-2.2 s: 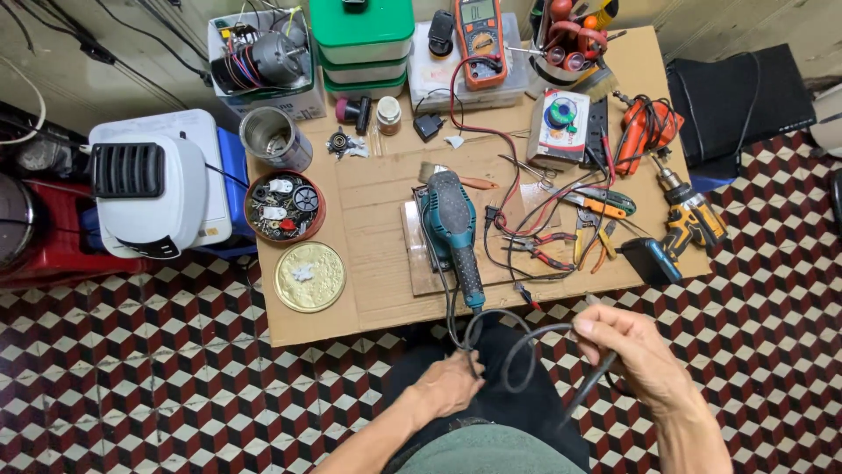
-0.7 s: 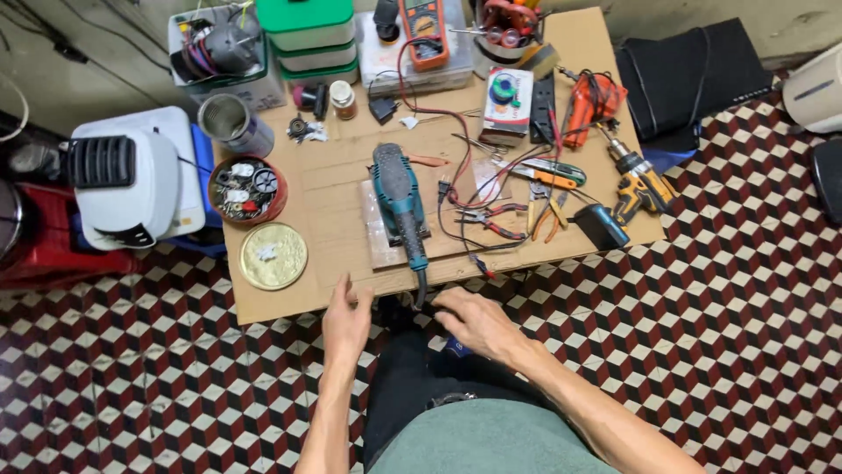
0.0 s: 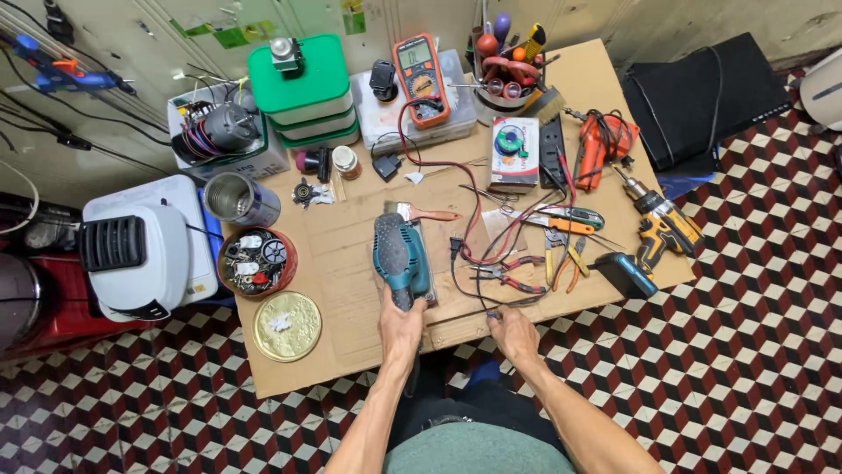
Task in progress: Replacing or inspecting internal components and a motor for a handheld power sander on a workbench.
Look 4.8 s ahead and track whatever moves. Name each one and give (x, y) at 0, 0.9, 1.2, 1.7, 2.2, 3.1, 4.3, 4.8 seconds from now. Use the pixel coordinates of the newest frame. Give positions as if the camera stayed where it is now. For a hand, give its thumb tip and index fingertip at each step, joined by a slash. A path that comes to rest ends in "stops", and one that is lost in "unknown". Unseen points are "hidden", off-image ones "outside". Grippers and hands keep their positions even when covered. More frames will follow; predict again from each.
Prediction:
teal power sander: (399, 259) (399, 248) (398, 269) (402, 272) (414, 256) (414, 256) (439, 265) (422, 267)
black sander power cord: (412, 379) (412, 379) (412, 379) hidden hidden hidden (447, 350) (407, 317)
maroon sandpaper sheet: hidden (434, 235) (432, 258) (437, 262) (449, 246) (449, 246) (486, 256) (458, 273)
red and black multimeter test leads: (471, 230) (502, 172) (484, 175) stops
red and black handled pliers: (507, 273) (507, 273) (504, 271) (525, 234) (569, 229) stops
left hand: (421, 299)/(397, 278) (388, 287)/(401, 290) (398, 309)/(392, 308) (396, 335)/(366, 321) (418, 334)/(376, 327) (398, 317)/(358, 311) (425, 265)/(424, 273) (369, 255)/(390, 254)
right hand: (490, 319)/(495, 314) (602, 187)/(620, 152) (491, 298)/(483, 277) (534, 240)/(529, 233) (546, 241)/(544, 220) (523, 302)/(519, 295) (466, 234)/(463, 222) (460, 234)/(451, 236)

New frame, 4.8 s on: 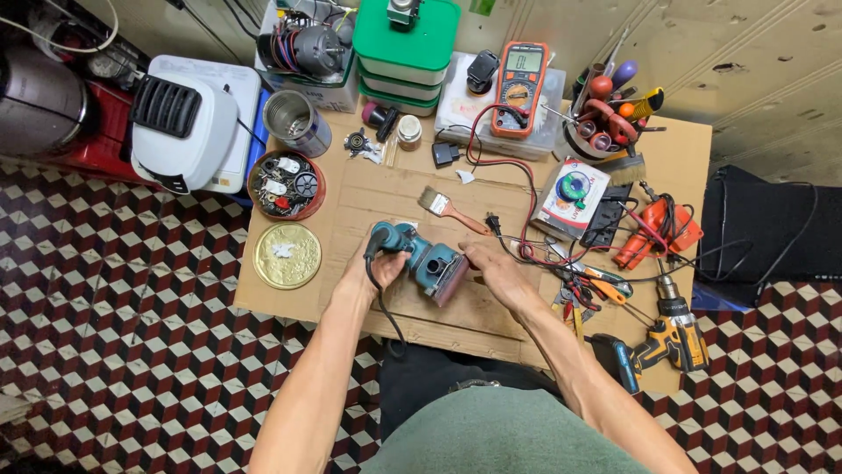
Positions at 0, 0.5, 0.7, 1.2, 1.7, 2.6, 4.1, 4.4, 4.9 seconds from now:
maroon sandpaper sheet: (451, 280) (445, 284) (441, 287) (443, 292) (445, 297) (446, 285) (456, 282) stops
left hand: (376, 224)/(396, 232) (399, 326)/(395, 315) (431, 309)/(413, 289) (420, 286)/(401, 274) (417, 291)/(404, 270) (409, 293)/(419, 290) (433, 291)/(433, 290) (435, 288)/(435, 287) (435, 279)/(439, 285)
right hand: (470, 248)/(461, 244) (455, 261)/(453, 251) (452, 263)/(452, 254) (455, 266)/(452, 257) (453, 281)/(455, 262) (456, 273)/(463, 257) (441, 311)/(473, 244) (436, 312)/(481, 246) (442, 313)/(484, 245)

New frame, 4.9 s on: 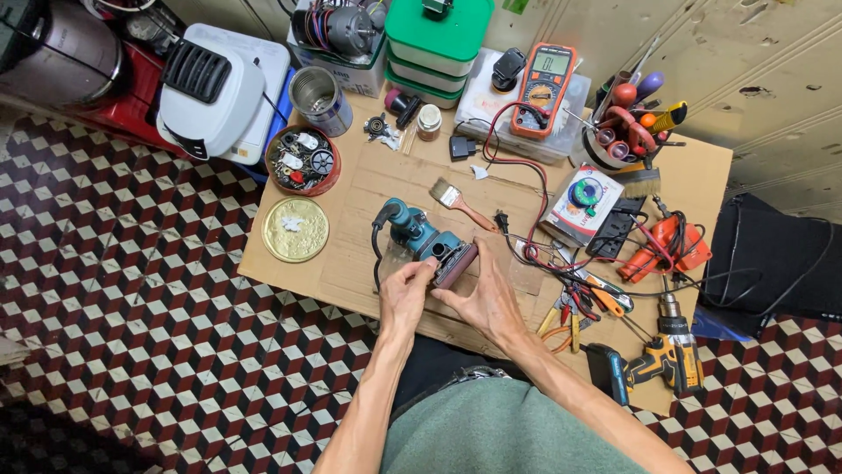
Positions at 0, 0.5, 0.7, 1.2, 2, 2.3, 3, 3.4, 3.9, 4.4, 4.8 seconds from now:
teal power sander: (428, 241) (422, 240) (426, 241) (432, 242) (379, 279) (396, 263) (370, 285) (382, 286) (392, 283) (396, 294) (376, 306)
maroon sandpaper sheet: (458, 266) (482, 282) (493, 287) (485, 291) (439, 321) (446, 302) (408, 267) (429, 263) (416, 245) (424, 245) (398, 252)
left hand: (431, 261)/(435, 269) (426, 264)/(430, 268) (424, 271)/(428, 269) (422, 214)/(399, 201) (324, 299)/(311, 295) (351, 299)/(339, 294) (372, 320)/(355, 305) (376, 326)/(350, 293) (390, 329)/(369, 288) (361, 312)/(374, 294) (377, 256)/(384, 255)
right hand: (435, 296)/(484, 234) (481, 313)/(522, 255) (508, 309)/(544, 271) (498, 314)/(529, 284) (450, 284)/(443, 282) (466, 248)/(452, 229) (408, 266)/(383, 256) (431, 253)/(416, 238) (442, 275)/(448, 268) (410, 300)/(431, 279) (392, 311)/(416, 289)

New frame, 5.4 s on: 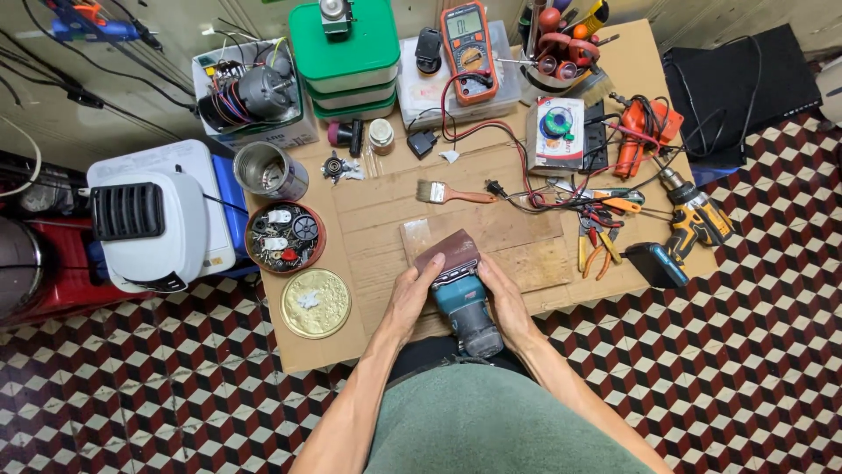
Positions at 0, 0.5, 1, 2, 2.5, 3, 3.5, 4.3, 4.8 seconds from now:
teal power sander: (464, 305) (463, 308) (461, 309) (465, 294) (480, 287) (512, 261) (509, 264) (502, 227) (477, 229)
maroon sandpaper sheet: (446, 252) (448, 254) (453, 252) (355, 185) (336, 163) stops
left hand: (439, 259)/(452, 261) (439, 259)/(453, 262) (443, 258)/(457, 268) (367, 218)/(363, 190) (454, 310)/(443, 251) (496, 291)/(484, 246) (502, 290)/(484, 215) (511, 269)/(466, 210) (500, 271)/(437, 247)
right hand: (483, 264)/(467, 250) (481, 267)/(487, 247) (471, 273)/(473, 299) (460, 333)/(485, 313) (494, 313)/(507, 295) (525, 265)/(573, 252) (538, 257)/(533, 245) (678, 285)/(671, 284) (655, 231)/(663, 233)

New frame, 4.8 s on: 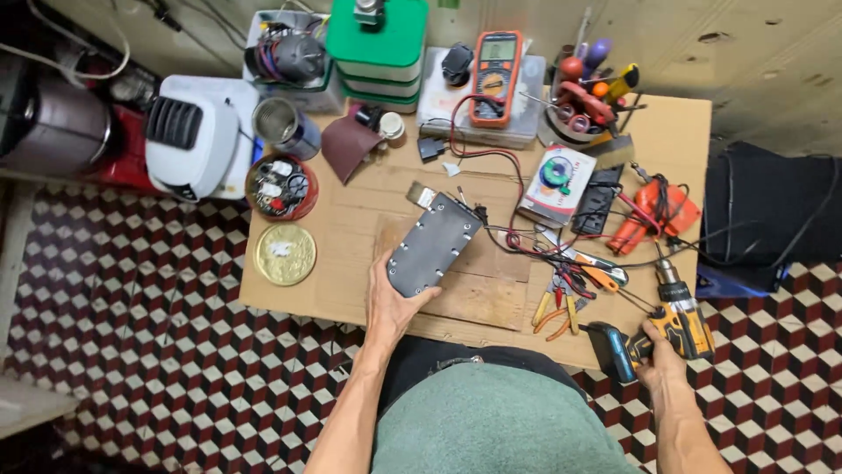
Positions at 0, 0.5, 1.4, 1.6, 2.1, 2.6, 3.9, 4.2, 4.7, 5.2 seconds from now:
teal power sander: (432, 246) (448, 243) (449, 245) (444, 245) stops
yellow and black cordless drill: (671, 327) (749, 380) (521, 330) (511, 331) (503, 328) (491, 328) (474, 330) (477, 329) (470, 331) (476, 324)
left hand: (437, 293)/(389, 248) (449, 289)/(406, 253) (449, 288)/(411, 260) stops
right hand: (644, 322)/(652, 328) (703, 383)/(715, 385) (514, 348)/(517, 326) (508, 351)/(513, 325) (505, 352)/(511, 326) (501, 351)/(504, 328) (482, 360)/(481, 336) (481, 359)/(483, 333) (478, 361)/(477, 336) (480, 357)/(483, 328)

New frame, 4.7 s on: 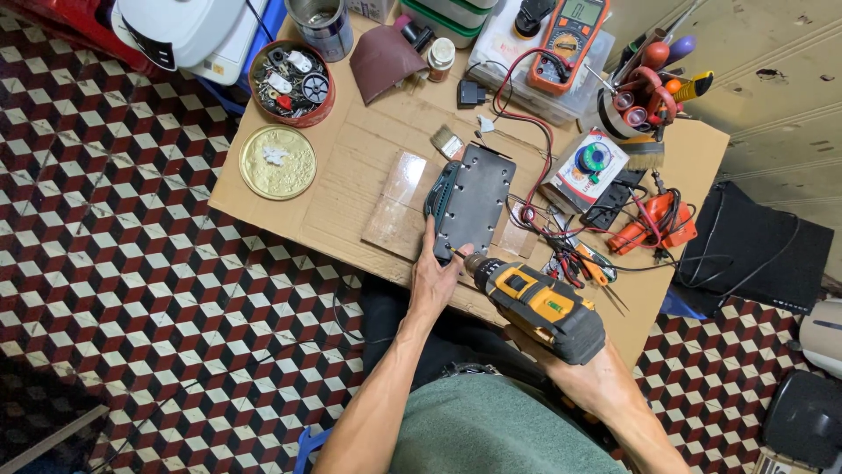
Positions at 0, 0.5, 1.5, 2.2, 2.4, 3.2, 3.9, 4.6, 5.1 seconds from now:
yellow and black cordless drill: (542, 308) (549, 301) (582, 305) (578, 305) (578, 302) (575, 300) (574, 299) (575, 303) (586, 292)
left hand: (472, 249)/(428, 215) (469, 247)/(426, 215) (463, 247)/(422, 217) (463, 247)/(422, 216) (463, 246)/(424, 215) (465, 244)/(425, 213) (464, 243)/(426, 212) (460, 240)/(431, 211) (456, 240)/(426, 210)
right hand: (510, 336)/(510, 310) (514, 332)/(517, 303) (546, 329)/(553, 320) (541, 324)/(549, 319) (545, 330)/(551, 311) (539, 327)/(540, 310) (543, 328)/(544, 303) (541, 331)/(542, 300) (546, 320)/(553, 304)

